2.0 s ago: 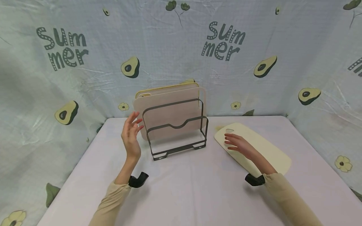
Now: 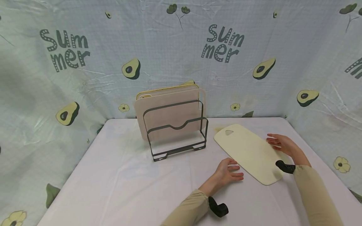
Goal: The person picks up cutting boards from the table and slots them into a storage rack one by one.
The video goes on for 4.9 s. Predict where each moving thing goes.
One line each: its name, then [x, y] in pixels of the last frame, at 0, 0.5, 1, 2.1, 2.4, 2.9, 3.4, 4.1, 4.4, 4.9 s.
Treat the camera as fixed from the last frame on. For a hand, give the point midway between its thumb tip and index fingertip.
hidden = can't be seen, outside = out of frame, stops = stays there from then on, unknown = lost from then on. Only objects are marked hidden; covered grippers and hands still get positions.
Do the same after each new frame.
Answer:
cream cutting board: [251, 152] [251, 152] [247, 153] [238, 156] [234, 157] [233, 157] [230, 158] [229, 160] [228, 159] [230, 163]
left hand: [233, 162] [235, 161] [224, 157] [208, 158] [203, 159] [202, 160] [197, 157] [190, 152] [188, 152] [187, 154]
right hand: [266, 135] [266, 135] [265, 140] [262, 154] [260, 154] [260, 142] [257, 138] [258, 144] [260, 147] [263, 150]

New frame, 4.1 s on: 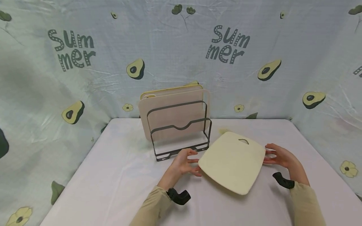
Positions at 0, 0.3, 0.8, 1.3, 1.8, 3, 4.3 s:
cream cutting board: [233, 161] [232, 161] [234, 164] [233, 163] [233, 158] [233, 143] [196, 110]
left hand: [194, 153] [191, 152] [190, 154] [191, 153] [191, 149] [184, 135] [141, 100]
right hand: [262, 146] [264, 149] [267, 152] [267, 152] [268, 146] [275, 136] [241, 112]

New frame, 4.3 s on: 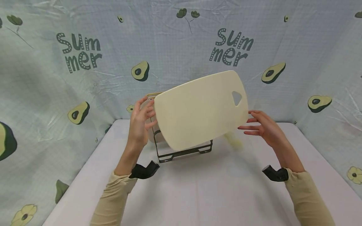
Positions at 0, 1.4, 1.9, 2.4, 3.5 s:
cream cutting board: [201, 110] [178, 91] [178, 100] [179, 105] [182, 122]
left hand: [147, 101] [124, 78] [127, 85] [132, 91] [135, 113]
right hand: [245, 113] [219, 105] [218, 112] [216, 117] [216, 133]

